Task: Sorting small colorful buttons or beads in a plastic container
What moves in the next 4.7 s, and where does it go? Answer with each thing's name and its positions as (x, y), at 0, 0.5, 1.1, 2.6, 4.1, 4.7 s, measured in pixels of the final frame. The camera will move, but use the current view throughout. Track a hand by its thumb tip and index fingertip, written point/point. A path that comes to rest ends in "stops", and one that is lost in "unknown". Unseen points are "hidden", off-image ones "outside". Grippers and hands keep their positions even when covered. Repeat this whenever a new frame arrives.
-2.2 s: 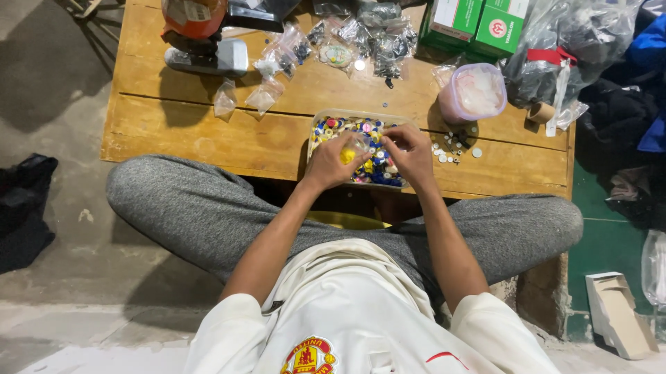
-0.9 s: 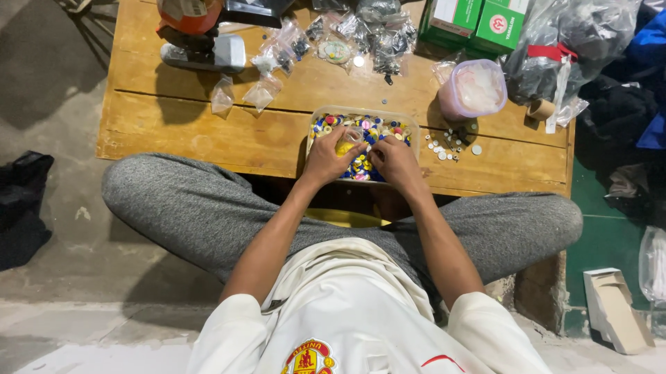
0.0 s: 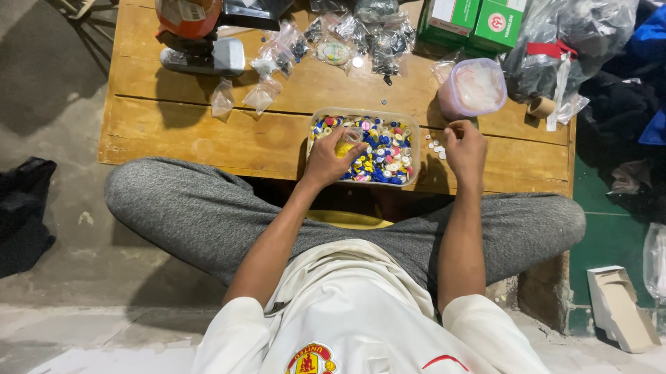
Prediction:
left hand: (367, 146)/(358, 139) (363, 138)/(353, 133) (355, 132)/(345, 128) (362, 138)/(351, 131) stops
right hand: (448, 131)/(451, 126) (444, 131)/(450, 124) (358, 163)/(351, 146) (372, 153)/(369, 147) (385, 139)/(377, 127) (372, 147)/(371, 132)

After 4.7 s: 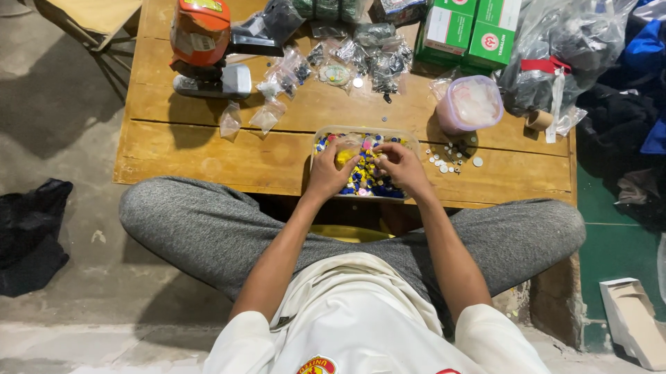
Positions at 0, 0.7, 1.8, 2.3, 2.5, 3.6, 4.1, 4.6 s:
small clear plastic bag of yellow buttons: (347, 152) (355, 165) (342, 155) (355, 165) (357, 166) (352, 155) stops
left hand: (362, 158)/(351, 146) (370, 168)/(362, 154) (359, 150)/(349, 141) (371, 170)/(364, 156) (371, 174)/(365, 161) (364, 167)/(353, 144) (361, 159)/(349, 148) (362, 157)/(350, 150)
right hand: (373, 163)/(372, 148) (377, 161)/(374, 153) (364, 174)/(363, 168) (379, 159)/(378, 153) (380, 159)/(379, 151) (362, 181)/(356, 165) (380, 156)/(375, 148) (379, 160)/(375, 148)

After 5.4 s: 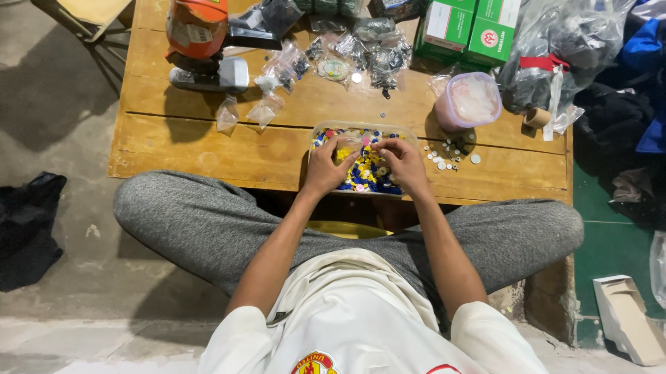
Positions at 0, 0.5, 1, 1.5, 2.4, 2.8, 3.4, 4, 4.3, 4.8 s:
small clear plastic bag of yellow buttons: (347, 150) (356, 161) (346, 153) (347, 154) (348, 155) (348, 154) (348, 154) (350, 159) stops
left hand: (362, 153)/(352, 139) (368, 166)/(366, 148) (362, 151)/(358, 141) (363, 151)/(358, 142) (363, 152)/(359, 142) (363, 152)/(358, 143) (363, 153)/(358, 142) (364, 159)/(361, 146) (367, 168)/(364, 153) (366, 161)/(362, 148)
right hand: (378, 150)/(376, 142) (373, 152)/(371, 144) (365, 171)/(361, 154) (380, 156)/(370, 147) (378, 157)/(372, 142) (376, 161)/(371, 140) (382, 155)/(378, 134) (376, 150)/(376, 138) (369, 152)/(369, 140) (381, 149)/(383, 136)

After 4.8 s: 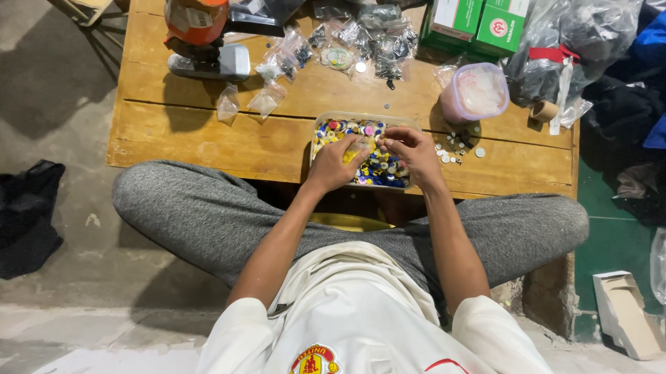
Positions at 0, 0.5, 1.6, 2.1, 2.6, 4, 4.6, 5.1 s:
small clear plastic bag of yellow buttons: (355, 152) (358, 158) (357, 154) (356, 154) (343, 140) (346, 143) (346, 143) (353, 150)
left hand: (369, 153)/(365, 140) (370, 163)/(368, 147) (370, 158)/(367, 146) (374, 160)/(365, 148) (355, 134)/(352, 125) (359, 137)/(355, 128) (361, 138)/(356, 130) (366, 147)/(361, 137)
right hand: (385, 141)/(387, 128) (373, 149)/(375, 137) (389, 141)/(388, 125) (374, 143)/(370, 124) (357, 164)/(355, 146) (369, 158)/(368, 138) (373, 149)/(373, 141) (378, 145)/(379, 139)

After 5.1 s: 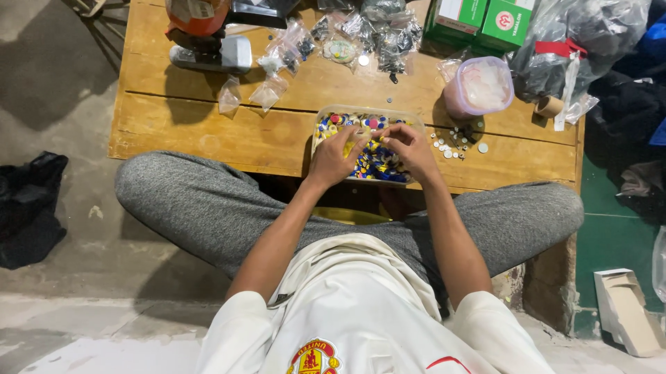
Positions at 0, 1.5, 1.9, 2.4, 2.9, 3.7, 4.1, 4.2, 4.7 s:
small clear plastic bag of yellow buttons: (354, 143) (346, 125) (350, 130) (354, 139) (358, 145) (347, 138) stops
left hand: (367, 140)/(362, 130) (357, 131)/(348, 121) (364, 139)/(353, 127) (360, 145)/(359, 126) (370, 151)/(364, 137) (362, 136)/(356, 134) stops
right hand: (380, 138)/(380, 133) (384, 143)/(376, 132) (375, 145)/(374, 134) (381, 142)/(381, 132) (383, 136)/(387, 128) (375, 144)/(374, 134) (363, 153)/(360, 142) (367, 147)/(364, 136) (386, 138)/(377, 123)

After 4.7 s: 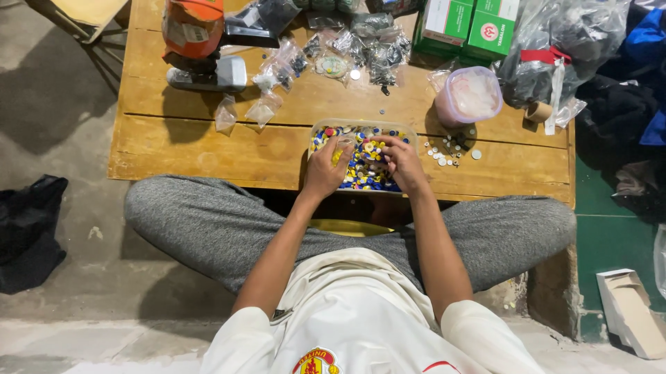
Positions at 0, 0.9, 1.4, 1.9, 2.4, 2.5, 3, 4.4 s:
small clear plastic bag of yellow buttons: (341, 152) (347, 155) (356, 160) (348, 150) (346, 145) (348, 147) (340, 140) (354, 160)
left hand: (353, 147)/(350, 145) (360, 152)/(354, 149) (367, 162)/(363, 150) (366, 157)/(354, 142) (360, 156)/(346, 141) (361, 157)/(346, 139) (353, 147)/(340, 133) (368, 164)/(364, 149)

